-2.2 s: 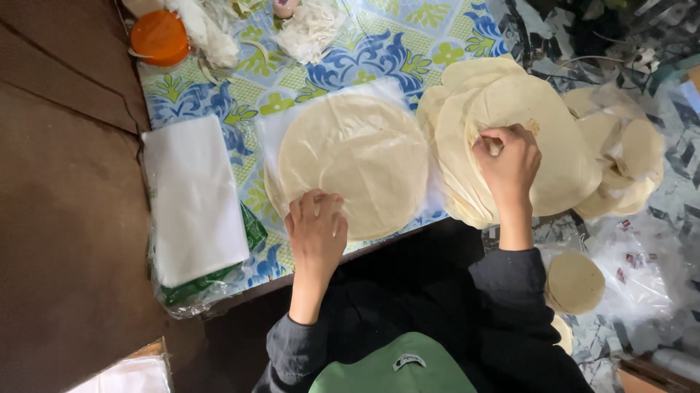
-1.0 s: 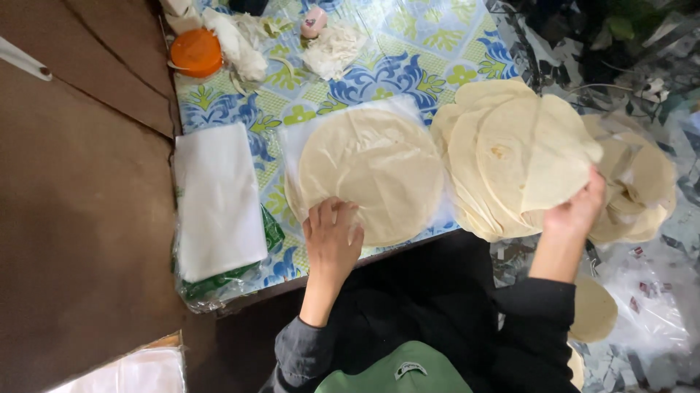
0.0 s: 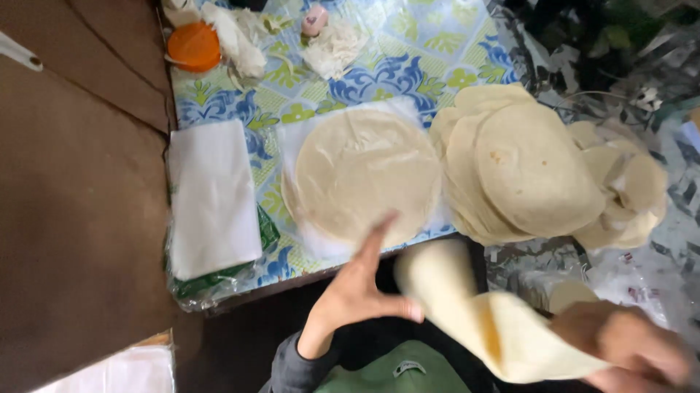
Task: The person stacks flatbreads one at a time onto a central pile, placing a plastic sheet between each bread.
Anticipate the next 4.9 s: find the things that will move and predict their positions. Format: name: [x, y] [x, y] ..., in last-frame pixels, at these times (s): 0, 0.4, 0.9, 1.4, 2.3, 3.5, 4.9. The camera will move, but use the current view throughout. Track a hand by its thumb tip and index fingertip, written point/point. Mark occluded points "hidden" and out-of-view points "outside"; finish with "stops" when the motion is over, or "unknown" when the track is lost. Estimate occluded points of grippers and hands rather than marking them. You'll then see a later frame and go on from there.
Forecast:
round flatbread: [498, 325] [423, 340] [366, 192] [363, 188] [365, 184] [366, 180] [368, 190]
clear plastic sheet: [214, 199] [214, 199] [214, 199] [214, 199] [215, 200] [221, 194] [338, 179]
left hand: [410, 304]/[387, 218] [383, 339]/[411, 327] [300, 197]/[281, 177] [307, 199]/[290, 189] [245, 225]/[237, 213] [221, 226]/[194, 215] [284, 219]/[274, 198]
right hand: [634, 336]/[625, 327] [508, 335]/[512, 327] [435, 179]/[436, 175] [422, 167]/[434, 163] [426, 178]/[433, 160] [430, 178]/[435, 166] [383, 172]/[375, 139]

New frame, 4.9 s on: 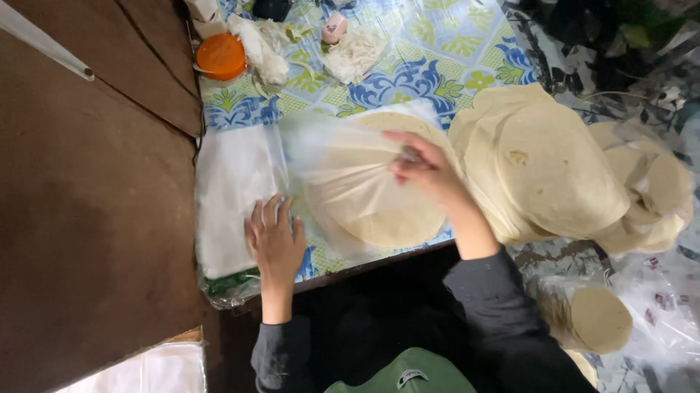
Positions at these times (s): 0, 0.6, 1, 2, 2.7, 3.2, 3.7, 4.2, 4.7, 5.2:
round flatbread: [560, 169] [560, 169] [560, 169] [560, 169] [560, 169] [560, 169] [555, 170] [555, 173] [551, 171] [591, 176]
clear plastic sheet: [350, 178] [371, 177] [398, 156] [372, 181] stops
left hand: [297, 219]/[287, 198] [338, 196]/[327, 180] [360, 195]/[366, 190] [321, 195]/[319, 206] [327, 234]/[323, 233] [333, 238]/[309, 215] [362, 240]/[354, 223] [372, 247]/[366, 230] [363, 250]/[357, 233] [349, 256]/[343, 239]
right hand: [394, 171]/[386, 138] [406, 187]/[385, 162] [469, 160]/[452, 113] [436, 180]/[445, 147] [447, 218]/[451, 176] [466, 196]/[473, 169] [502, 175]/[508, 165] [511, 173]/[514, 170] [528, 170]/[527, 161] [633, 197]/[629, 182]

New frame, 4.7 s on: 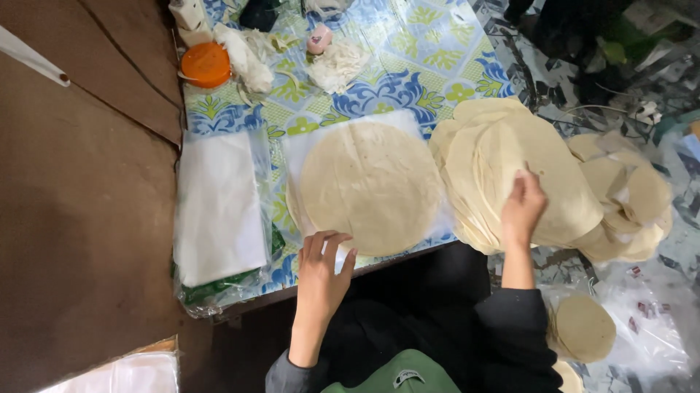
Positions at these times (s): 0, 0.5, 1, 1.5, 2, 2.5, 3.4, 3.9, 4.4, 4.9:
round flatbread: [538, 178] [580, 185] [559, 191] [547, 187] [553, 184] [557, 179] [377, 275] [391, 327] [363, 191] [368, 187]
left hand: [353, 252]/[348, 236] [339, 258]/[333, 241] [337, 259]/[331, 244] [330, 266]/[327, 250] [324, 269]/[317, 255] [324, 271]/[317, 256] [366, 292]/[323, 230] [336, 327]/[377, 288] [311, 198]/[299, 189] [310, 199]/[301, 195]
right hand: [518, 177]/[517, 169] [621, 207]/[617, 191] [561, 174]/[570, 177] [534, 176]/[531, 175] [499, 169]/[532, 156] [561, 177]/[564, 175] [444, 284]/[410, 270] [453, 306]/[397, 306] [411, 169]/[419, 175] [415, 160]/[427, 163]

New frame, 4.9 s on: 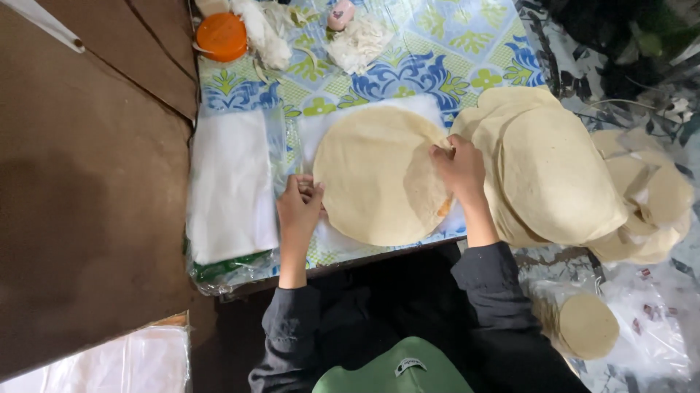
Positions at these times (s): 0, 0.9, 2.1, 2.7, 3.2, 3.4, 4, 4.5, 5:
clear plastic sheet: [233, 186] [233, 186] [308, 185] [377, 239] [372, 231] [378, 231] [387, 174] stops
left hand: [322, 186]/[312, 180] [325, 184]/[312, 188] [332, 236]/[333, 225] [365, 267]/[367, 245] [358, 251]/[358, 248] [371, 252]/[369, 240] [329, 167]/[325, 167] [332, 164]/[327, 167] [321, 188]/[318, 187]
right hand: [432, 150]/[445, 154] [485, 158]/[495, 142] [432, 197]/[428, 183] [418, 232]/[389, 235] [459, 246]/[391, 195] [408, 280]/[380, 206] [443, 147]/[439, 127] [447, 144]/[459, 114] [445, 167]/[452, 131]

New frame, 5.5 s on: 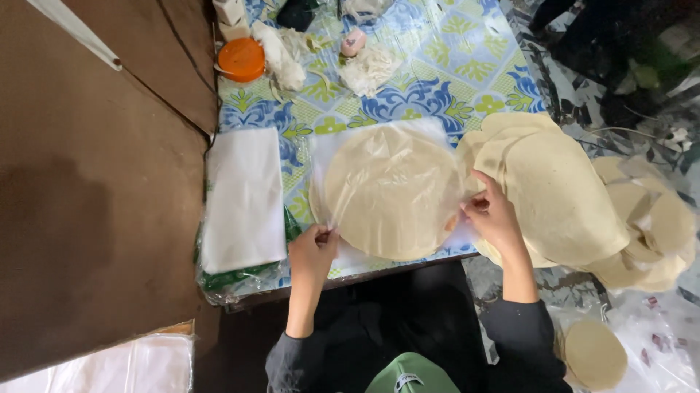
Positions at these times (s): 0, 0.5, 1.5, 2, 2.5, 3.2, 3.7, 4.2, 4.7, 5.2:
left hand: [336, 230]/[329, 231] [332, 217]/[322, 222] [325, 157]/[314, 153] [389, 193]/[365, 162] [396, 199]/[363, 161] [394, 199]/[362, 162] [394, 199]/[362, 161] [394, 199]/[362, 162] [424, 204]/[405, 177] [522, 231]/[520, 189]
right hand: [463, 207]/[473, 173] [455, 195]/[468, 165] [447, 148]/[458, 117] [397, 179]/[406, 148] [492, 178]/[502, 157] [503, 179]/[511, 172] [502, 182]/[508, 176] [505, 187]/[510, 180] [517, 185]/[520, 180] [530, 189]/[532, 183]

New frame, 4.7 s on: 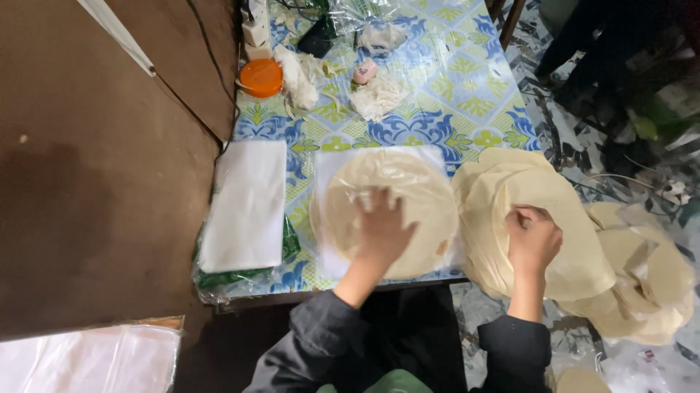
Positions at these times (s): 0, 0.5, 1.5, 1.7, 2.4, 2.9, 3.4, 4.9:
round flatbread: [556, 233] [564, 238] [582, 241] [640, 267] [460, 327] [446, 268] [391, 213] [393, 209]
clear plastic sheet: [244, 205] [244, 205] [244, 205] [244, 205] [244, 205] [244, 205] [244, 205] [259, 196]
left hand: [419, 224]/[403, 197] [514, 260]/[513, 218] [517, 264]/[517, 227] [521, 268]/[520, 230] [446, 330]/[481, 262] [365, 263]/[367, 246] [337, 203]/[325, 209] [276, 215]/[260, 215]
right hand: [511, 214]/[514, 209] [524, 219]/[526, 213] [620, 253]/[622, 252] [662, 286]/[663, 286] [544, 364]/[546, 362] [522, 250]/[537, 227] [448, 205]/[453, 187] [370, 215]/[364, 205]

